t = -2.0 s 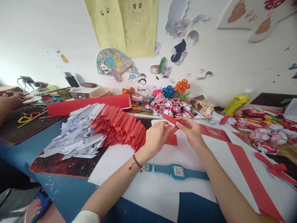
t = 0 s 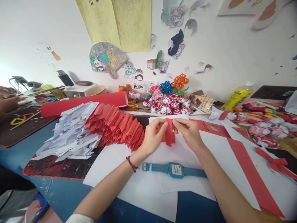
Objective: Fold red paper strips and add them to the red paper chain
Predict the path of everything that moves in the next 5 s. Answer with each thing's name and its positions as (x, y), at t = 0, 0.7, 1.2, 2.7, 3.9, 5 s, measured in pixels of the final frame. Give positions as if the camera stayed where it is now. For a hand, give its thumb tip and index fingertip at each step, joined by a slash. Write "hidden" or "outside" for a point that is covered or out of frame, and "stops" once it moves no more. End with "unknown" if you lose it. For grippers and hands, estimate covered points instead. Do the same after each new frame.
red paper strip: (169, 130) (170, 130) (169, 131) (168, 138) (169, 130) (173, 124)
left hand: (167, 123)/(168, 126) (168, 124)/(167, 126) (168, 124)/(167, 126) (166, 123)/(165, 128) (170, 127)/(167, 131) (175, 131)/(170, 134)
right hand: (173, 121)/(172, 129) (173, 123)/(171, 125) (172, 123)/(171, 125) (169, 126)/(169, 128) (175, 120)/(175, 124) (177, 121)/(171, 124)

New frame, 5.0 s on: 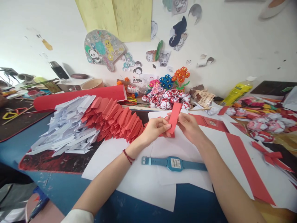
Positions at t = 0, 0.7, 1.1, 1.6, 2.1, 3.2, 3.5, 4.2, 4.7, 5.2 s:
red paper strip: (174, 118) (166, 121) (166, 123) (167, 123) (169, 125) (172, 127) (172, 128) (173, 130) (170, 126) (175, 117)
left hand: (175, 125)/(170, 128) (161, 117)/(161, 121) (158, 117)/(159, 118) (160, 111)/(161, 118) (166, 117)/(162, 120) (168, 118)/(165, 122) (166, 118)/(164, 119) (166, 119)/(159, 127) (164, 117)/(164, 120) (167, 127)/(164, 130)
right hand: (178, 115)/(171, 118) (167, 122)/(164, 117) (163, 123)/(162, 119) (167, 121)/(165, 118) (167, 123)/(165, 123) (167, 121)/(165, 122) (168, 123)/(167, 125) (168, 123)/(169, 129) (167, 125)/(165, 122) (178, 114)/(180, 111)

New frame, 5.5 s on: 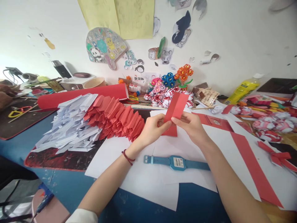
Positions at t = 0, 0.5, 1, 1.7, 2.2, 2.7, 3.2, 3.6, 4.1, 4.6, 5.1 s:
red paper strip: (175, 108) (180, 111) (174, 110) (174, 109) (174, 110) (176, 109) (176, 110) (179, 108) (178, 109) (176, 117) (169, 128)
left hand: (172, 122)/(169, 125) (168, 123)/(174, 119) (167, 124)/(170, 125) (170, 118)/(165, 122) (172, 118)/(165, 123) (172, 119)/(166, 123) (169, 118)/(166, 123) (171, 121)/(167, 127) (169, 119)/(165, 128) (168, 118)/(165, 126) (164, 119)/(163, 123)
right hand: (173, 120)/(170, 115) (174, 119)/(175, 121) (173, 119)/(173, 123) (171, 121)/(167, 118) (170, 122)/(168, 120) (170, 122)/(169, 121) (170, 123)/(170, 123) (172, 121)/(172, 123) (171, 121)/(171, 123) (171, 119)/(169, 121) (166, 123)/(165, 128)

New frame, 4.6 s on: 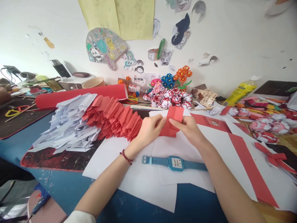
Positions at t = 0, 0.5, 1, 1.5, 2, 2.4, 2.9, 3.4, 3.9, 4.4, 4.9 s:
red paper strip: (174, 118) (168, 129) (170, 128) (170, 129) (170, 129) (170, 131) (172, 132) (170, 125) (168, 115) (167, 112) (167, 111)
left hand: (166, 119)/(164, 127) (162, 119)/(161, 123) (167, 118)/(164, 121) (167, 117)/(162, 123) (166, 117)/(159, 125) (167, 118)/(165, 122) (167, 119)/(159, 128) (164, 116)/(161, 123) (158, 112)/(157, 116) (169, 123)/(167, 125) (169, 122)/(169, 126)
right hand: (170, 120)/(168, 121) (164, 124)/(164, 128) (165, 125)/(166, 129) (165, 124)/(166, 128) (166, 122)/(170, 131) (165, 124)/(169, 132) (166, 125)/(170, 133) (167, 124)/(163, 122) (174, 118)/(175, 120) (169, 120)/(169, 125) (170, 119)/(169, 123)

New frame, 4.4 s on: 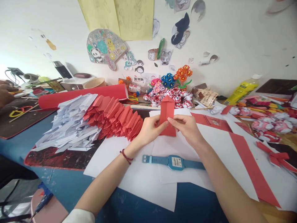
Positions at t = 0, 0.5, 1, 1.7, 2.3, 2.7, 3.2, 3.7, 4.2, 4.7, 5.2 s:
red paper strip: (167, 111) (167, 111) (169, 110) (170, 106) (171, 109) (170, 109) (169, 110) (169, 110) (171, 112) (173, 110) (174, 110)
left hand: (169, 122)/(167, 125) (169, 121)/(168, 125) (162, 121)/(167, 120) (165, 117)/(161, 112) (169, 119)/(165, 122) (168, 119)/(162, 124) (167, 118)/(160, 125) (166, 118)/(159, 125) (167, 118)/(161, 127) (169, 120)/(164, 127) (166, 118)/(164, 124)
right hand: (169, 119)/(169, 125) (170, 118)/(169, 123) (171, 117)/(173, 123) (170, 118)/(170, 121) (168, 121)/(166, 119) (168, 121)/(166, 119) (167, 121)/(166, 120) (167, 121)/(165, 120) (168, 120)/(166, 120) stops

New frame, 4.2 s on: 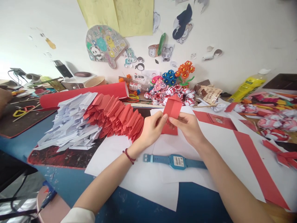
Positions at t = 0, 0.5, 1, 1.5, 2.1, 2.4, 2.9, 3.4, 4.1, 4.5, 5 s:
red paper strip: (172, 110) (175, 107) (176, 108) (173, 115) (174, 120) (173, 132) (173, 133) (173, 134) stops
left hand: (168, 116)/(162, 125) (170, 118)/(166, 125) (167, 116)/(166, 122) (164, 117)/(163, 120) (166, 120)/(164, 122) (166, 130)/(162, 131) (165, 129)/(165, 129) (167, 129)/(173, 129) (169, 133)/(165, 135) stops
right hand: (170, 118)/(168, 118) (172, 117)/(171, 118) (171, 117)/(169, 118) (179, 111)/(178, 112) (178, 118)/(180, 119) (178, 131)/(180, 132) (179, 131)/(178, 130) (181, 130)/(176, 131) (183, 131)/(179, 131) (186, 131)/(183, 134) (184, 133)/(178, 135)

